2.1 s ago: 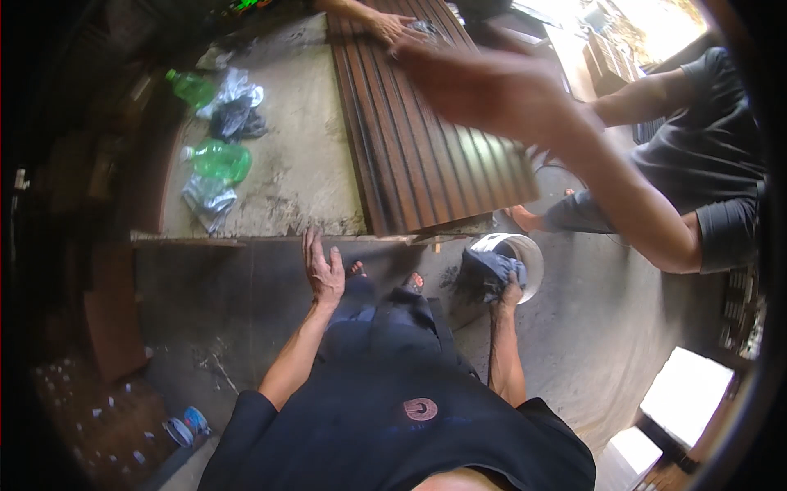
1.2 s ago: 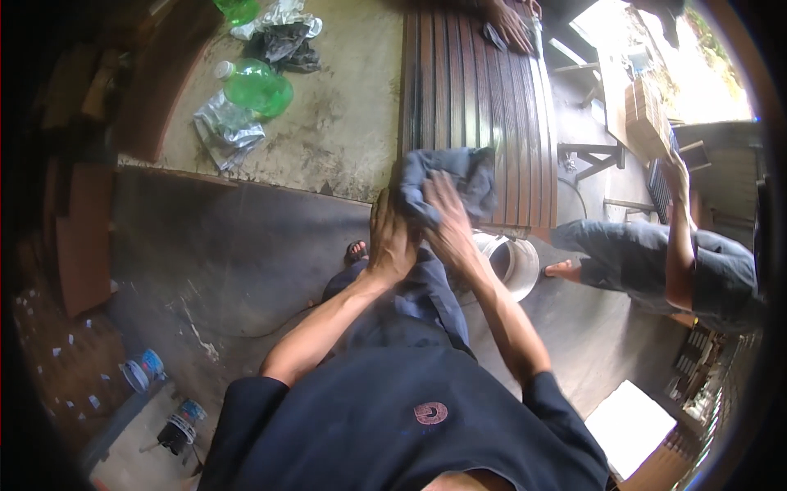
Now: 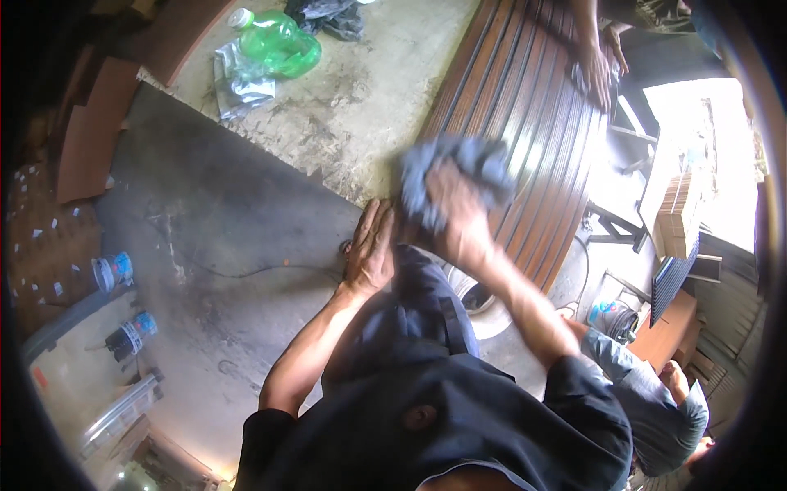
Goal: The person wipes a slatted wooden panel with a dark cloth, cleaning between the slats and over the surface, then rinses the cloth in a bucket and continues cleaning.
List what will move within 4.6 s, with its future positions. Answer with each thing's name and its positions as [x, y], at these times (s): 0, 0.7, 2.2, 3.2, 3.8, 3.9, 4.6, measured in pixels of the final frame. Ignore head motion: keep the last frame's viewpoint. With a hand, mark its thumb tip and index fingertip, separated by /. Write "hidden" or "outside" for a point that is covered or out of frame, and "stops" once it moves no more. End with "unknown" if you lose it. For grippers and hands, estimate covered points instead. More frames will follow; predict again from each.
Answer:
dark blue-gray cloth: [453, 178] [439, 206] [502, 191] [497, 196] [516, 276] [527, 264] [523, 244]
left hand: [381, 238]/[390, 208] [382, 233]/[381, 198] [414, 142]/[435, 122] [403, 141]/[418, 121] [400, 137]/[412, 115] [404, 138]/[416, 116] [383, 125]/[398, 105]
right hand: [440, 200]/[437, 163] [429, 252]/[411, 217] [469, 201]/[495, 167] [469, 208]/[492, 177] [499, 273]/[527, 250] [507, 266]/[535, 244] [504, 255]/[523, 227]

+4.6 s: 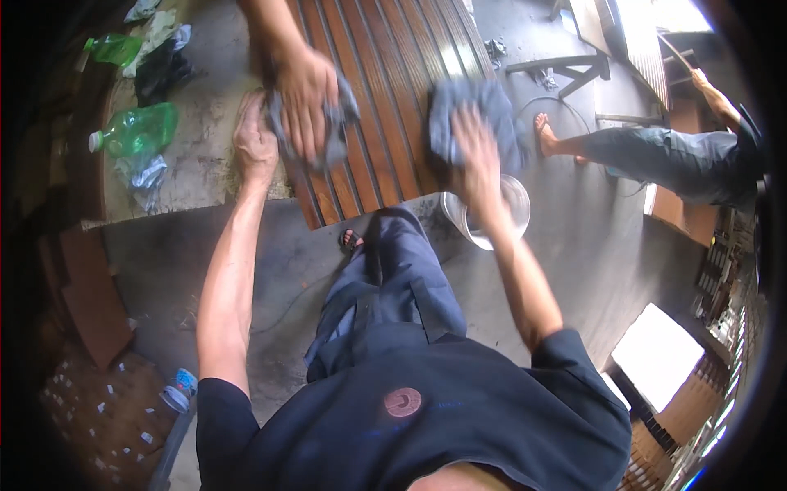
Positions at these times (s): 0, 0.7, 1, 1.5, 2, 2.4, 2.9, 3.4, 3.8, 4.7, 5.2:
dark blue-gray cloth: [473, 125] [429, 127] [398, 167] [354, 86] [316, 28] [346, 148] [368, 150] [326, 229] [307, 221] [388, 191] [379, 112]
left hand: [266, 113]/[267, 89] [295, 230]/[286, 216] [330, 236]/[336, 221] [331, 221]/[341, 199] [335, 217]/[341, 206] [334, 220]/[338, 208] [328, 211]/[337, 199] [286, 200]/[289, 193] [258, 234]/[256, 215] [326, 269]/[291, 233] [365, 220]/[341, 185]
right hand: [462, 148]/[460, 108] [407, 157]/[398, 113] [385, 200]/[361, 155] [336, 136]/[316, 95] [297, 67]/[285, 33] [353, 171]/[319, 143] [370, 177]/[336, 149] [316, 278]/[306, 246] [317, 196]/[295, 199] [424, 201]/[417, 171] [359, 158]/[346, 112]

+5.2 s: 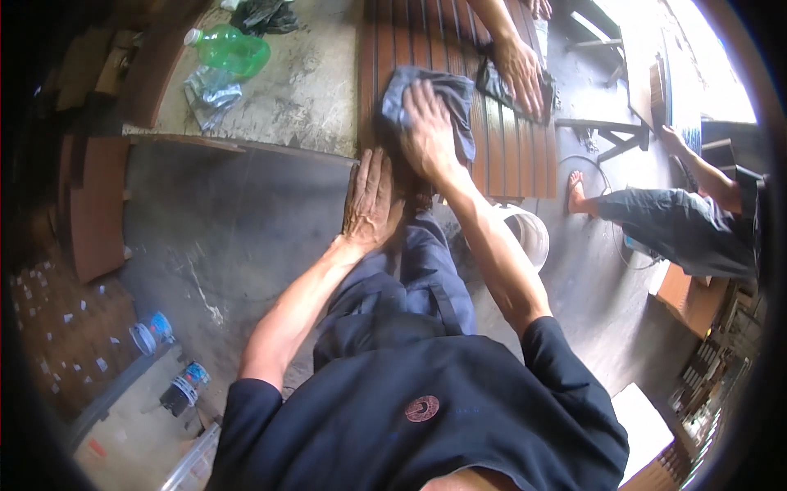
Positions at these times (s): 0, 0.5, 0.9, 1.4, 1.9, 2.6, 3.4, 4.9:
dark blue-gray cloth: [429, 110] [411, 32] [405, 105] [462, 158] [453, 113] [440, 56] [436, 63] outside
left hand: [393, 202]/[382, 162] [395, 201]/[387, 159] [383, 203]/[383, 169] [376, 144]/[367, 114] [383, 126]/[370, 96] [379, 131]/[367, 98] [381, 130]/[369, 95] [393, 132]/[381, 97]
right hand: [403, 145]/[402, 103] [382, 61]/[387, 28] [394, 128]/[381, 88] [442, 184]/[436, 141] [431, 137]/[436, 98] [424, 80]/[426, 46] [423, 94]/[415, 62] outside

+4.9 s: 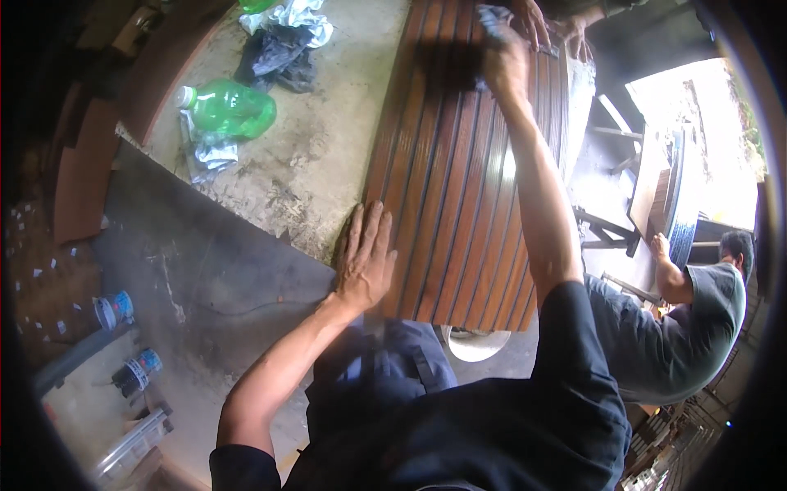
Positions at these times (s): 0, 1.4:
dark blue-gray cloth: [494, 37] [479, 31]
right hand: [487, 66]/[496, 44] [451, 47]/[457, 27]

